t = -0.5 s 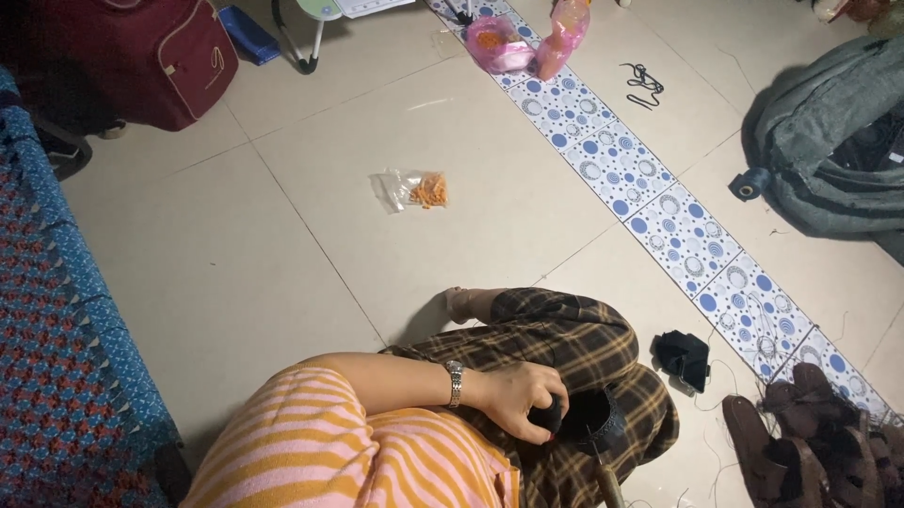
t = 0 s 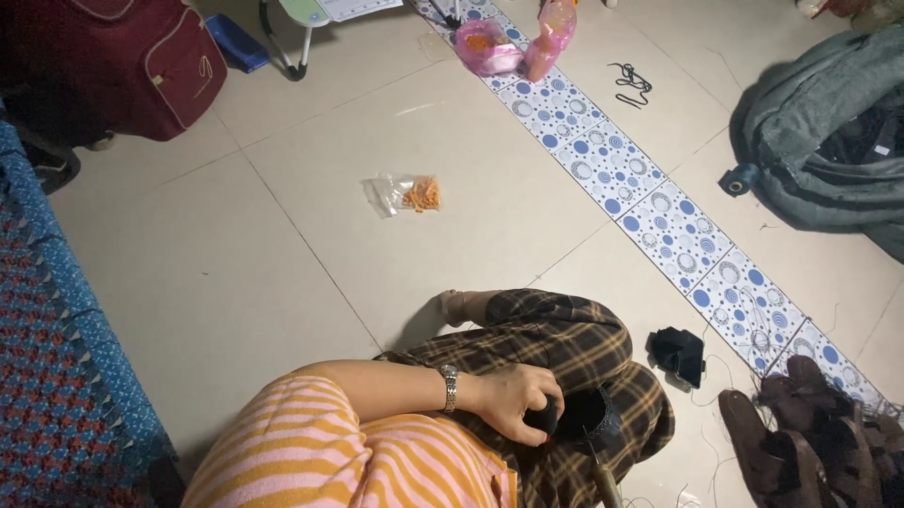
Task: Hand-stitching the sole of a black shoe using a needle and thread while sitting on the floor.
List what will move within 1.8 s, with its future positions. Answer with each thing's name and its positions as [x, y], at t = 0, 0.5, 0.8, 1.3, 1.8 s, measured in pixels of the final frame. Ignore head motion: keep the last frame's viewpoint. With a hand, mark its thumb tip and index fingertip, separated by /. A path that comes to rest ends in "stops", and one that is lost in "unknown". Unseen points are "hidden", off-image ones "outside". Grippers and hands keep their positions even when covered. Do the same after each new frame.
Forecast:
wooden-handled stitching awl: [603, 480] [603, 480] [624, 466] [611, 477] outside
left hand: [541, 434]/[522, 420] [537, 440]/[514, 423] [548, 452]/[553, 451] [555, 467]/[562, 463] [547, 470]/[573, 453]

